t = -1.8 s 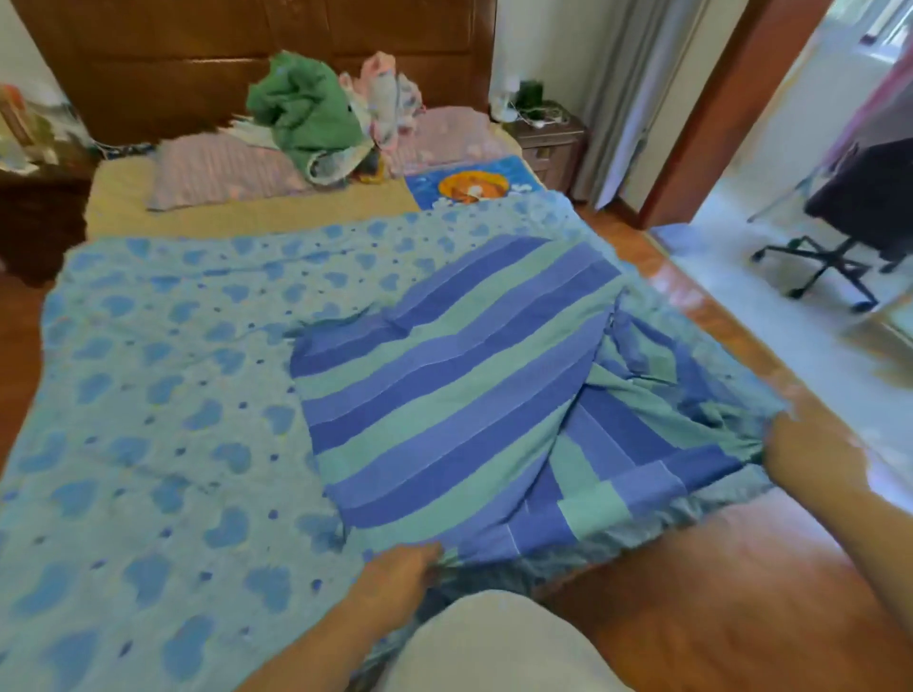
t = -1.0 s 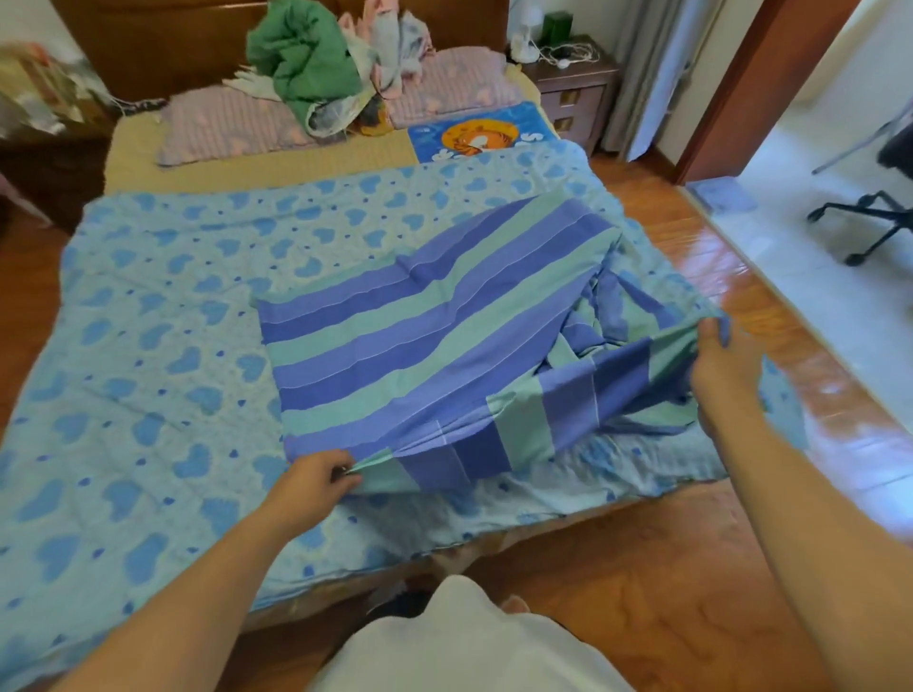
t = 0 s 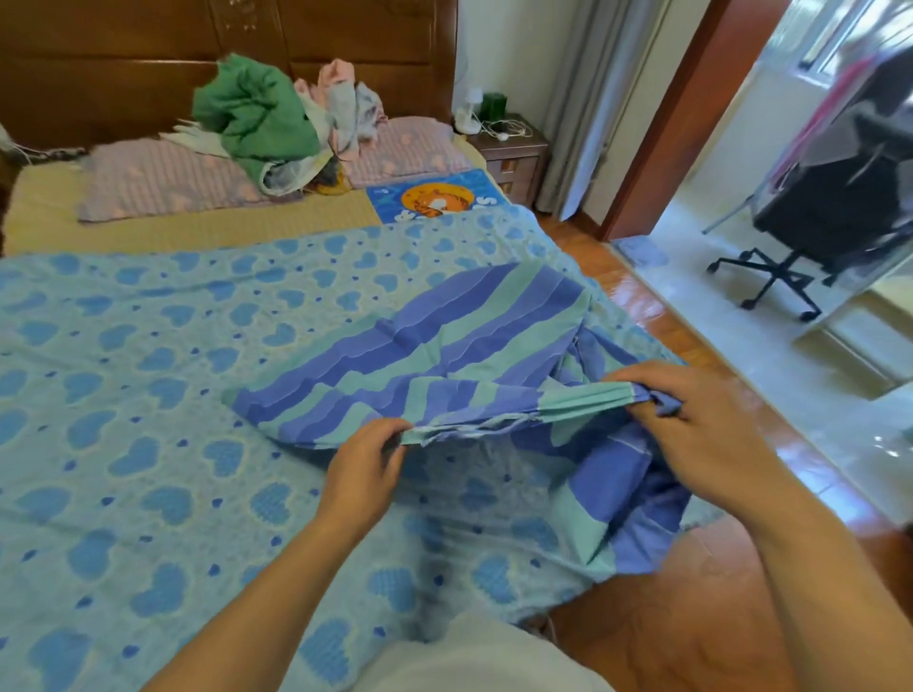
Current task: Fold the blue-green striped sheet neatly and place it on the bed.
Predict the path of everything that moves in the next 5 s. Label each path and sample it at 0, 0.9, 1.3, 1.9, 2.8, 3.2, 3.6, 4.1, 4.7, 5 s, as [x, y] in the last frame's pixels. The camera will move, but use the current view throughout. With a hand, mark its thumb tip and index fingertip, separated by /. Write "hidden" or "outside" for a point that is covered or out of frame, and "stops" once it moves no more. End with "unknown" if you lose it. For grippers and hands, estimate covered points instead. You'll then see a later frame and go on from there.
blue-green striped sheet: [499, 378] [515, 376] [533, 393] [573, 370] [598, 390] [579, 376] [519, 406] [445, 429] [464, 430] [467, 423]
left hand: [400, 449]/[409, 433] [498, 400]/[501, 410] [494, 368]/[484, 371] [494, 251]/[554, 237] [377, 359]/[382, 339] [337, 349]/[317, 353] [323, 406]/[307, 361] [97, 634]/[54, 607] [147, 642]/[148, 623] [131, 628]/[115, 602]
right hand: [621, 392]/[599, 396] [580, 412]/[556, 407] [588, 427]/[570, 437] [656, 365]/[680, 359] [879, 363]/[857, 350] outside [814, 580]/[800, 561] [606, 408]/[602, 397] [587, 479]/[596, 466] [636, 526]/[620, 502]

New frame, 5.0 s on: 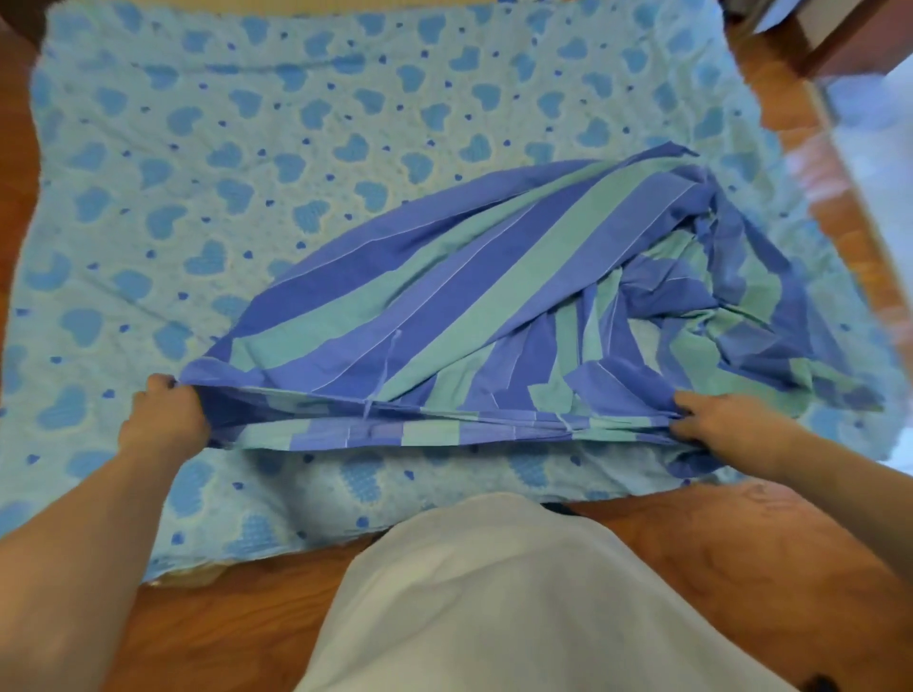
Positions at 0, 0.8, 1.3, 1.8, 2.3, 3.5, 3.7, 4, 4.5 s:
blue-green striped sheet: [542, 314] [518, 333] [514, 328] [525, 332] [537, 336] [531, 347] [522, 341] [533, 335] [536, 310]
left hand: [188, 427]/[176, 401] [191, 454]/[188, 405] [191, 433]/[207, 402] [239, 373]/[172, 382] [179, 312]/[193, 346] [215, 314]/[227, 317] [216, 298]/[228, 305] [253, 305]/[256, 312] [336, 257]/[332, 263]
right hand: [711, 481]/[703, 450] [697, 377]/[729, 334] [716, 330]/[716, 316] [657, 383]/[693, 410] [692, 369]/[715, 392] [754, 362]/[743, 366] [758, 342]/[760, 357] [744, 345]/[744, 360] [667, 299]/[674, 294]

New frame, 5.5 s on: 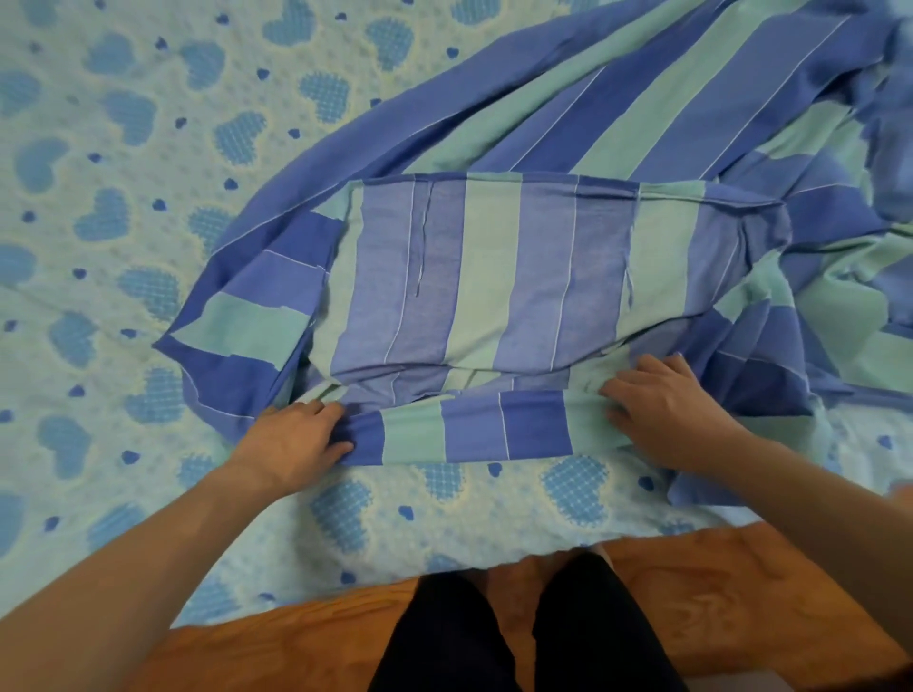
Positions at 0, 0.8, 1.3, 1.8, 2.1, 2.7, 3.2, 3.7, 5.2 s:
blue-green striped sheet: [564, 257] [646, 273] [603, 239] [633, 216] [634, 212] [584, 229] [590, 227] [590, 229] [622, 260]
left hand: [347, 440]/[334, 419] [334, 414]/[308, 424] [359, 259]/[358, 270] [384, 280]/[383, 279] [399, 293]/[395, 295] [421, 194]/[430, 195] [436, 178]/[441, 186] [428, 174]/[436, 186] [494, 310]/[499, 317]
right hand: [614, 407]/[617, 405] [711, 500]/[694, 469] [551, 368]/[567, 342] [644, 324]/[630, 330] [654, 298]/[651, 287] [637, 189]/[636, 199] [644, 202]/[643, 209] [650, 201]/[640, 210] [747, 461]/[742, 464]

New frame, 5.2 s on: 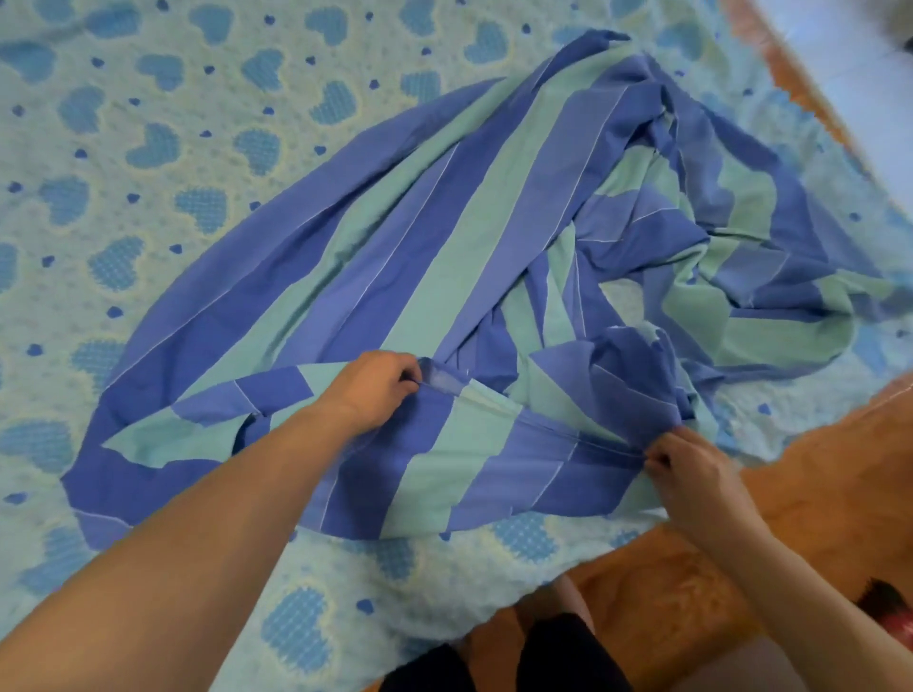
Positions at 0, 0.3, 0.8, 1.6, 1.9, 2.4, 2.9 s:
blue-green striped sheet: [506, 314] [514, 321] [525, 315] [787, 425] hidden outside hidden
left hand: [407, 382]/[414, 387] [427, 367]/[431, 372] [399, 378]/[402, 388] outside unknown
right hand: [654, 465]/[649, 470] [642, 467]/[639, 474] [655, 472]/[652, 481] outside unknown

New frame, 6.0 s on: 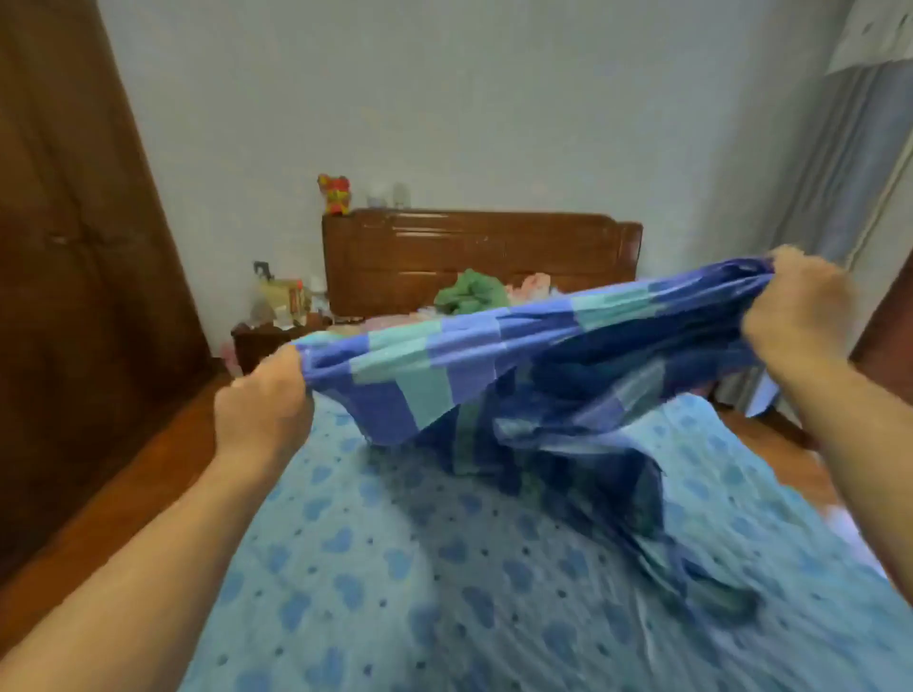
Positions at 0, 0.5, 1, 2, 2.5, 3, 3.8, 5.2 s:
blue-green striped sheet: [556, 385] [497, 665] [507, 286] [489, 677] [502, 675] [535, 662] [508, 629] [619, 651]
left hand: [280, 396]/[281, 385] [257, 663]/[258, 657] [254, 302]/[256, 285] outside outside outside [213, 666]/[231, 658] outside
right hand: [759, 315]/[753, 294] [650, 586]/[644, 571] [680, 338]/[668, 326] outside outside outside [783, 608]/[764, 587] outside

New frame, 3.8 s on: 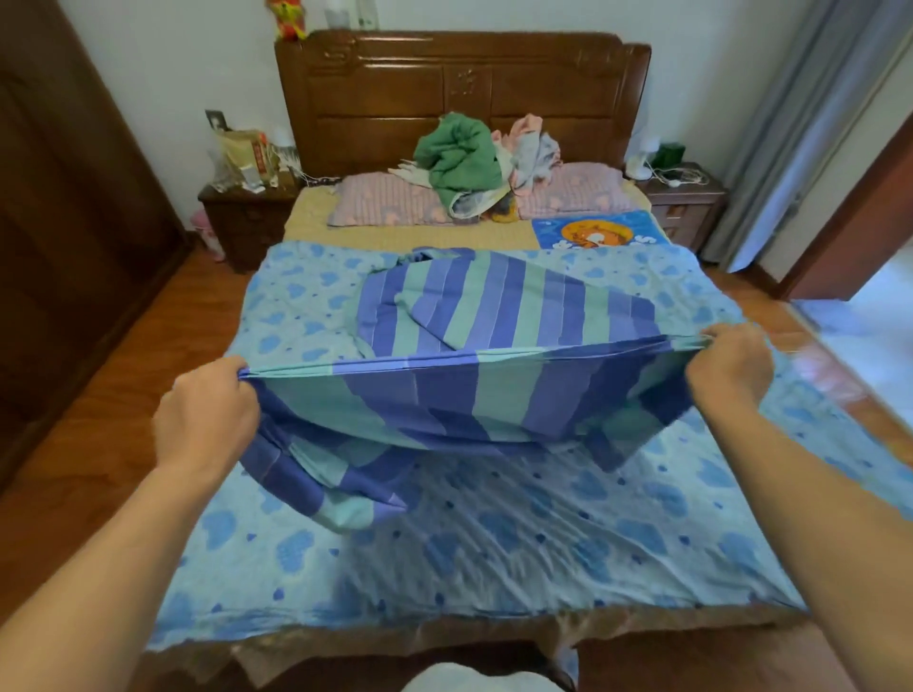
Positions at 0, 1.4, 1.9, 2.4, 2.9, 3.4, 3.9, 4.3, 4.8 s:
blue-green striped sheet: [478, 371] [576, 412] [592, 345] [609, 269] [643, 397] [663, 290] [672, 388] [673, 428] [676, 428]
left hand: [226, 395]/[241, 392] [391, 497]/[378, 496] unknown
right hand: [715, 352]/[703, 342] [771, 470]/[763, 471] unknown

